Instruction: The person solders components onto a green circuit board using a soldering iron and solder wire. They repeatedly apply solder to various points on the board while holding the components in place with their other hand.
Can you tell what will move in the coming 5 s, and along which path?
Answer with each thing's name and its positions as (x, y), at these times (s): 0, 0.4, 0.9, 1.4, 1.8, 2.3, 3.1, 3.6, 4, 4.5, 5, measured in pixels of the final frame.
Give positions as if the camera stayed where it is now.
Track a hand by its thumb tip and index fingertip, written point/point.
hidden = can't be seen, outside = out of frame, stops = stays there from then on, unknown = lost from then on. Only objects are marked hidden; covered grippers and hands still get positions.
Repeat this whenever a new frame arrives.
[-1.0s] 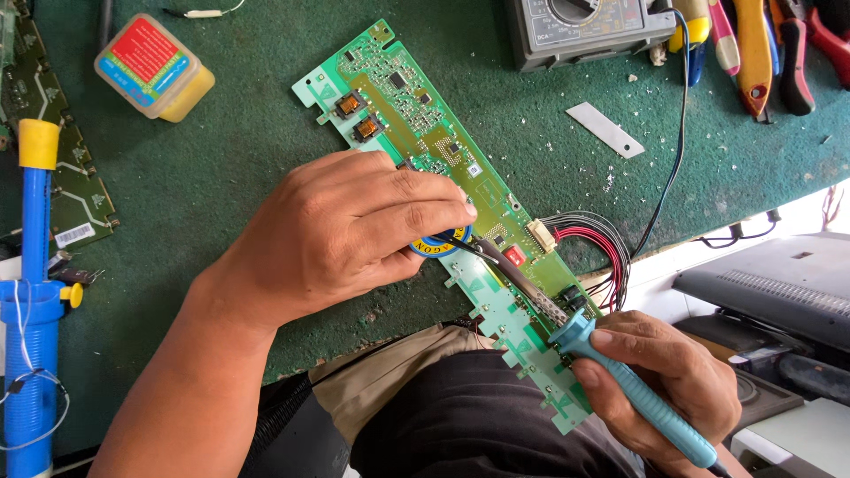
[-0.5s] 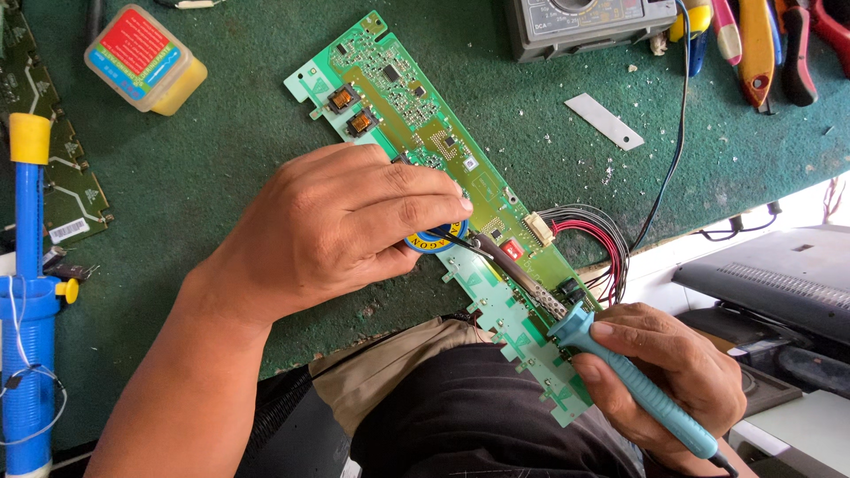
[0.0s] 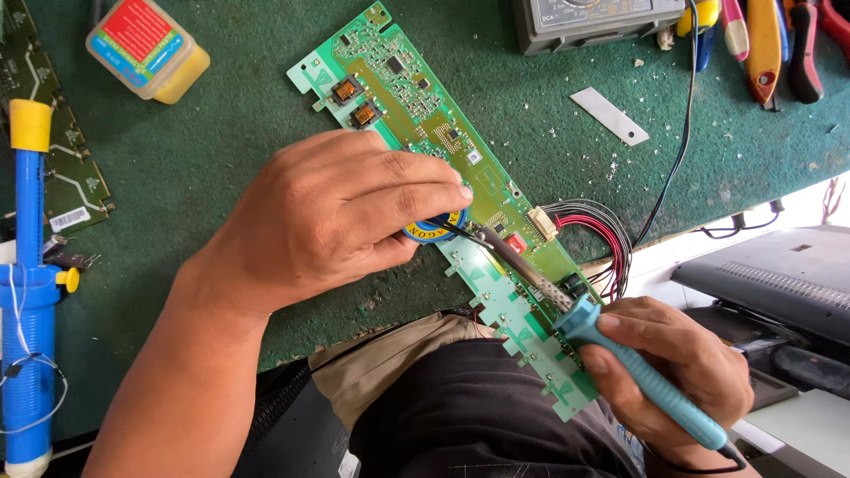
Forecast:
light blue soldering iron: (588, 328) (587, 316) (592, 308) (590, 306) (595, 301) (586, 296) (584, 296) (585, 296) (585, 293) stops
blue and yellow solder wire spool: (434, 216) (436, 217) (439, 219) (435, 214) (435, 214) (437, 215) (358, 157) (251, 153) (239, 141) stops
metal tweezers: (437, 222) (438, 224) (439, 227) (436, 219) (438, 219) (439, 219) (354, 145) (136, 42) (360, 168) (352, 189) (372, 189)
left hand: (417, 209)/(460, 192) (423, 227)/(459, 199) (424, 245)/(463, 202) (416, 221)/(454, 194) (420, 225)/(456, 196) (417, 233)/(456, 195) (351, 179)/(372, 121) (198, 88)/(196, 16) (372, 190)/(399, 163) (393, 204)/(387, 193) (394, 192)/(392, 184)
right hand: (586, 348)/(611, 326) (588, 338)/(610, 315) (597, 328)/(617, 307) (593, 327)/(614, 305) (597, 322)/(621, 300) (590, 314)/(609, 299) (587, 317)/(607, 300) (589, 314)/(606, 294) (592, 314)/(610, 293) stops

